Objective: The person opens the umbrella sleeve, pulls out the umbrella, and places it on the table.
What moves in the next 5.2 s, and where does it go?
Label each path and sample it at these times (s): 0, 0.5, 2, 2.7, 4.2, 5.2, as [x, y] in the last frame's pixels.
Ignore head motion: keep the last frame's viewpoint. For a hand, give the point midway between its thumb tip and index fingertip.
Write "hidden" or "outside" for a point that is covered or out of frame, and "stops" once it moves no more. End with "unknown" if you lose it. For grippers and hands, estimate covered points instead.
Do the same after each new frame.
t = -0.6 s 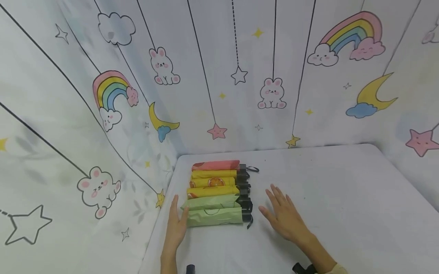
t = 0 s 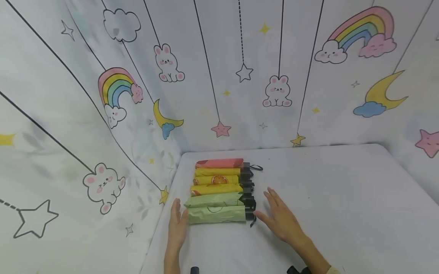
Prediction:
green and black folding umbrella: [224, 215] [224, 215] [224, 214] [225, 214] [229, 212] [237, 212]
right hand: [261, 202] [255, 211] [252, 213] [252, 214] [258, 207] [267, 206]

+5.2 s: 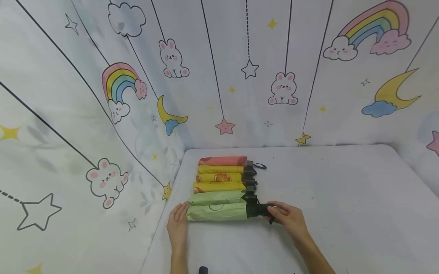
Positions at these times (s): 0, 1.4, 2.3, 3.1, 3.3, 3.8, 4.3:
green and black folding umbrella: [239, 211] [251, 213] [257, 212] [265, 211] [268, 212] [273, 212] [279, 213]
right hand: [270, 205] [282, 208] [291, 208] [301, 209] [303, 210] [309, 211] [315, 212]

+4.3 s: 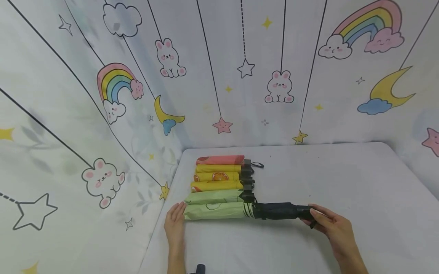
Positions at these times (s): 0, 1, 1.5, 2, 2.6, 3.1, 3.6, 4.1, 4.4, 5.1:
green and black folding umbrella: [276, 211] [289, 215] [292, 217] [298, 218] [299, 220] [298, 223] stops
right hand: [311, 209] [325, 213] [332, 216] [338, 218] [335, 219] [336, 221] unknown

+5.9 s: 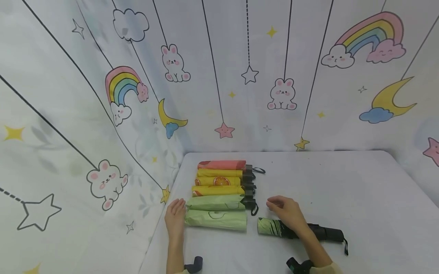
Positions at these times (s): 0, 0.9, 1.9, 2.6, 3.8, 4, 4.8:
green and black folding umbrella: [223, 202] [224, 202] [224, 202] [225, 201] [233, 201] [235, 201] [246, 201]
right hand: [269, 203] [256, 204] [253, 204] [250, 198] [262, 198] [265, 198] [274, 198]

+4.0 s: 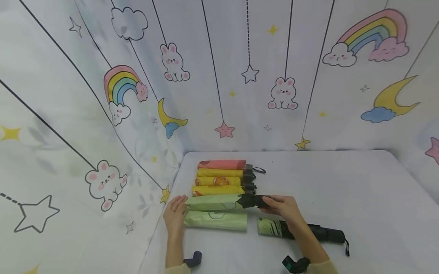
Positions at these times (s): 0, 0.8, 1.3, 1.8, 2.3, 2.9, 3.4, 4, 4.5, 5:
green and black folding umbrella: [235, 202] [246, 201] [250, 201] [253, 201] [257, 201] [267, 201] [275, 202] [283, 204] [290, 206] [293, 209]
right hand: [265, 198] [274, 198] [279, 198] [282, 199] [291, 199] [300, 200] [310, 201] [319, 204] [325, 207] [332, 210]

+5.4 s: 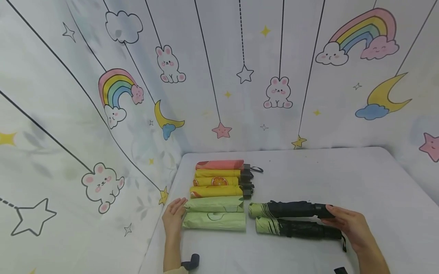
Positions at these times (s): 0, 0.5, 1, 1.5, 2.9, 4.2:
left hand: [182, 203] [182, 203] [182, 203] [182, 203] [182, 191] [188, 185]
right hand: [328, 209] [328, 209] [330, 210] [331, 206] [286, 186] [253, 190]

